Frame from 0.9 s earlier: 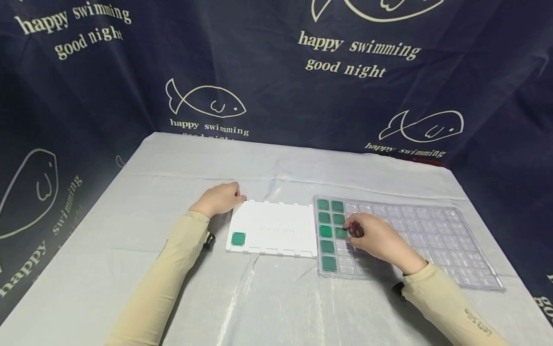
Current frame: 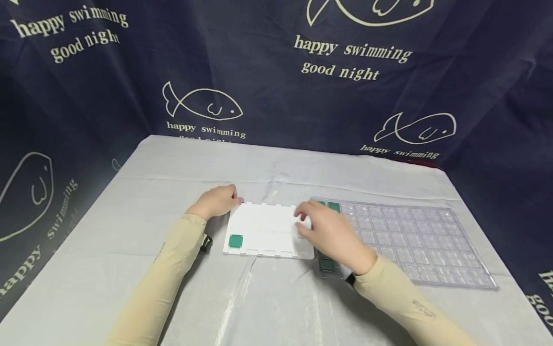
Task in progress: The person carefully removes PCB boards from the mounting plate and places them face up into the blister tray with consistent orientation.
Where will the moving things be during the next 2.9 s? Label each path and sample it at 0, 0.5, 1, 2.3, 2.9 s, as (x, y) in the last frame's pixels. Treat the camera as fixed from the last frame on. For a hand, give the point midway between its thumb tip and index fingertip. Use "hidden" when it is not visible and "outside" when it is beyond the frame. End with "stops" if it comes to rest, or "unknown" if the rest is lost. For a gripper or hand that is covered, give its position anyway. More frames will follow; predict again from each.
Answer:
small green square PCB board: (236, 241) (236, 241) (234, 241) hidden (306, 238)
right hand: (302, 223) (242, 245) (243, 244) (263, 245) (311, 241)

